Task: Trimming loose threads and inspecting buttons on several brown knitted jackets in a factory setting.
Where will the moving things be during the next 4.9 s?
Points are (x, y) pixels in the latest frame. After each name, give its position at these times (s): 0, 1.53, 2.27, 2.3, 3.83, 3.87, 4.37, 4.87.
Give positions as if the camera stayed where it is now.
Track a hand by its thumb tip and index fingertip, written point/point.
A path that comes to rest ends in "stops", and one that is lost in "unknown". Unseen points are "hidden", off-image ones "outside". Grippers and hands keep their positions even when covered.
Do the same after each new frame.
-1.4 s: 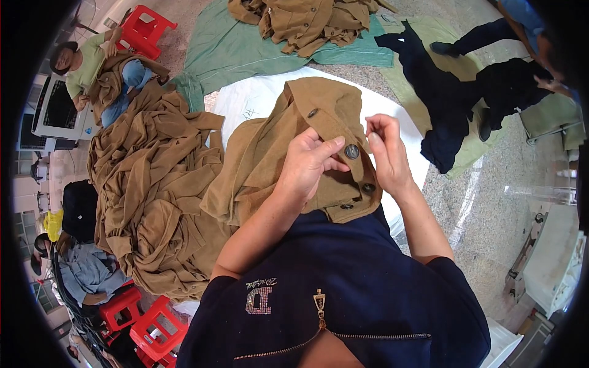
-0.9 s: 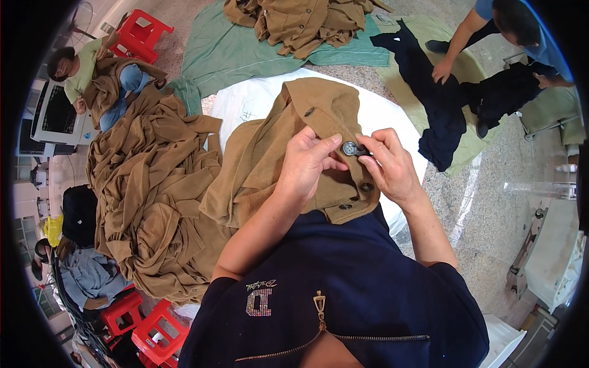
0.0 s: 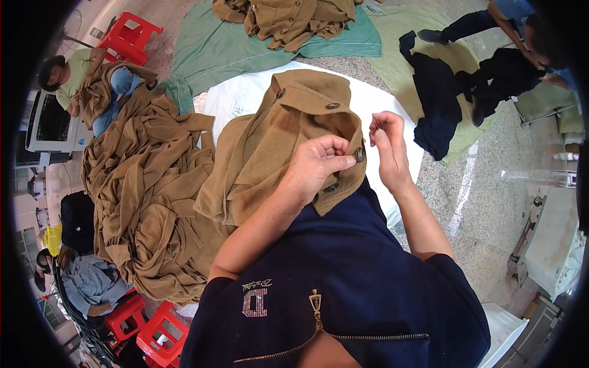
brown knitted jacket: (271, 147) (279, 142) (279, 139) (278, 139) (293, 122) (286, 120) (265, 168) (264, 172)
small black thread snips: hidden (360, 168) (373, 163) (377, 160) hidden hidden (283, 131) (284, 109)
left hand: (352, 160)/(352, 148) (342, 174)/(342, 153) (347, 175)/(348, 156) (350, 179)/(351, 160) (245, 173)/(247, 172) (250, 172)/(250, 170) (251, 190)/(246, 188) (233, 194)/(232, 193)
right hand: (371, 134)/(374, 120) (360, 177)/(365, 161) (364, 167)/(370, 153) (363, 165)/(370, 150) (272, 174)/(262, 175) (274, 172)/(264, 173) (277, 140)/(262, 141) (279, 120)/(268, 117)

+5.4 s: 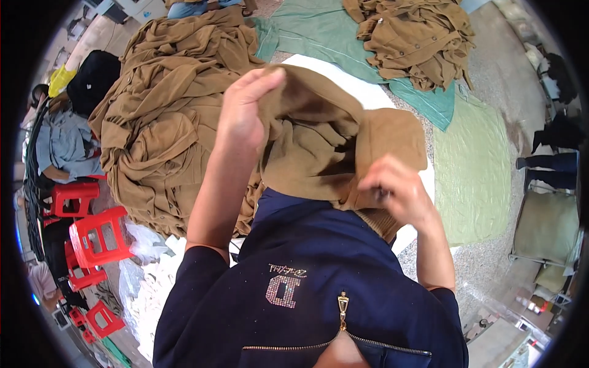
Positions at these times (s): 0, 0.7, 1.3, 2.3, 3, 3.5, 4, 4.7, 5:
brown knitted jacket: (331, 147) (338, 130) (336, 123) (342, 161) (349, 142) (338, 125) (370, 150) (370, 147) (369, 144)
small black thread snips: (381, 193) (355, 181) (359, 160) (377, 182) (348, 202) (363, 212) (354, 189) (343, 163) (344, 162)
left hand: (275, 71)/(276, 70) (337, 148)/(341, 147) (337, 161)/(338, 142) (301, 168)/(296, 159) (335, 151)/(334, 153) (361, 163)/(359, 167) (328, 177)/(331, 162) (322, 160)/(326, 149) (323, 162)/(327, 152)
right hand: (389, 188)/(377, 182) (353, 166)/(351, 159) (346, 158)/(350, 146) (372, 185)/(376, 172) (350, 179)/(348, 174) (353, 194)/(352, 185) (340, 181)/(345, 177) (336, 162)/(344, 156) (335, 161)/(342, 157)

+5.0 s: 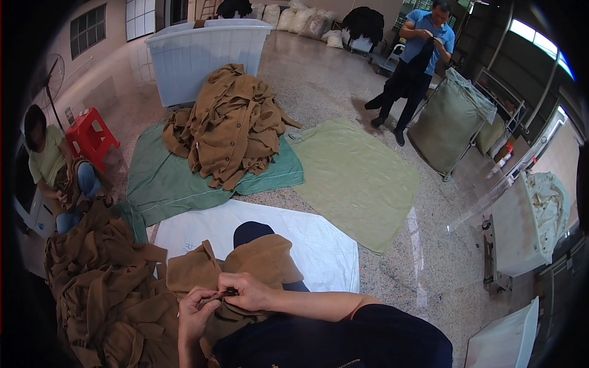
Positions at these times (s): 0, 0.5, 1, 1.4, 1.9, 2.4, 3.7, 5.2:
brown knitted jacket: (235, 267) (233, 269) (229, 286) (227, 298) (207, 285) (201, 281) (209, 284) (223, 284)
small black thread snips: (230, 293) (232, 288) (251, 277) (280, 270) (251, 315) (253, 326) (249, 285) (270, 312)
left hand: (218, 304)/(215, 295) (224, 305)/(212, 304) (220, 290)/(212, 288) (201, 331)/(197, 331) (214, 304)/(212, 298) (224, 301)/(221, 297) (231, 299)/(220, 307) (225, 301)/(224, 298)
right hand: (225, 297)/(225, 291) (224, 296)/(223, 292) (248, 282)/(245, 274) (275, 275)/(269, 271) (240, 304)/(227, 300) (245, 317)/(233, 313) (238, 291)/(239, 288) (260, 300)/(245, 296)

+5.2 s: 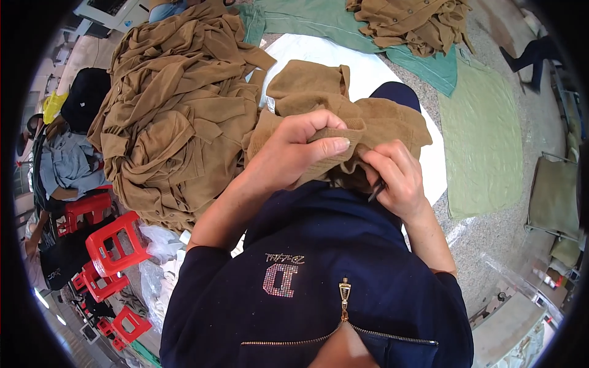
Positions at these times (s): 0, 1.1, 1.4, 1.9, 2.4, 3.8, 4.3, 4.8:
brown knitted jacket: (354, 124) (343, 114) (338, 124) (335, 121) (335, 121) (329, 130) (364, 78) (403, 22)
brown knitted jacket: (168, 138) (168, 138) (168, 138) (168, 138) (168, 138) (168, 138) (154, 148) (137, 159)
small black thread snips: (376, 190) (367, 175) (365, 164) (368, 160) (357, 172) hidden hidden hidden
left hand: (345, 144)/(344, 140) (356, 138)/(355, 131) (345, 158)/(351, 143) (346, 153)/(351, 138) (343, 149)/(346, 144) (286, 126)/(283, 124) (184, 142)/(175, 149) (201, 106)/(201, 118)
right hand: (374, 170)/(368, 155) (368, 158)/(370, 142) (355, 156)/(359, 140) (357, 156)/(358, 140) (354, 163)/(354, 153) (361, 144)/(352, 137) unknown

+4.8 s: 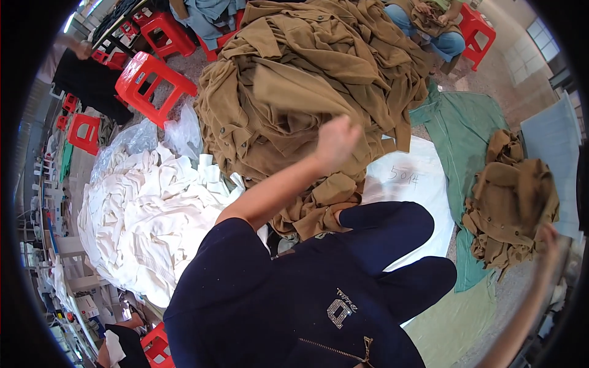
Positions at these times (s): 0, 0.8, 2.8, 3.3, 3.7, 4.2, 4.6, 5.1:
brown knitted jacket: (299, 97) (376, 195) (434, 317) (427, 302) (423, 306) (425, 298) (440, 325) (440, 340)
small black thread snips: hidden hidden outside (393, 353) (384, 355) (385, 365) (393, 360) (403, 352)
left hand: (370, 132)/(358, 135) (374, 214)/(398, 200) (458, 169)/(468, 174) (429, 163)/(434, 169) (426, 154)/(432, 159) (414, 309)/(409, 309) (414, 340)/(412, 343) (409, 338)/(411, 339)
right hand: (561, 259)/(560, 253) (478, 319)/(485, 305) (411, 354)/(416, 356) (395, 346)/(402, 349) (390, 348)/(396, 354) (394, 353)/(395, 361) (391, 349)/(400, 354) (398, 355)/(411, 351)

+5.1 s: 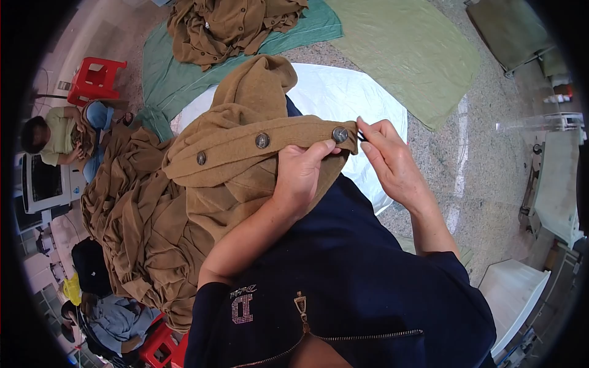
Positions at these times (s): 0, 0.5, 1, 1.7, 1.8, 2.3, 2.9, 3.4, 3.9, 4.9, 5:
small black thread snips: (362, 136) (353, 138) (351, 141) (347, 141) (347, 142) (349, 143) (350, 146) (348, 147) (347, 148) (369, 143) (367, 143)
left hand: (329, 141)/(334, 135) (332, 144)/(339, 138) (329, 143)/(334, 134) (330, 147)/(334, 139) (330, 147)/(334, 139) (327, 148)/(329, 136) (326, 149)/(331, 140) (326, 149)/(331, 143) (324, 152)/(330, 149) (335, 146)/(335, 141) (337, 147)/(336, 142)
right hand: (365, 145)/(360, 122) (355, 147)/(352, 127) (358, 151)/(356, 131) (354, 151)/(348, 133) (354, 150)/(348, 133) (353, 151)/(348, 133) (355, 155)/(350, 135) (354, 156)/(350, 137) (354, 157)/(349, 140) (350, 145)/(349, 132) (349, 143)/(348, 133)

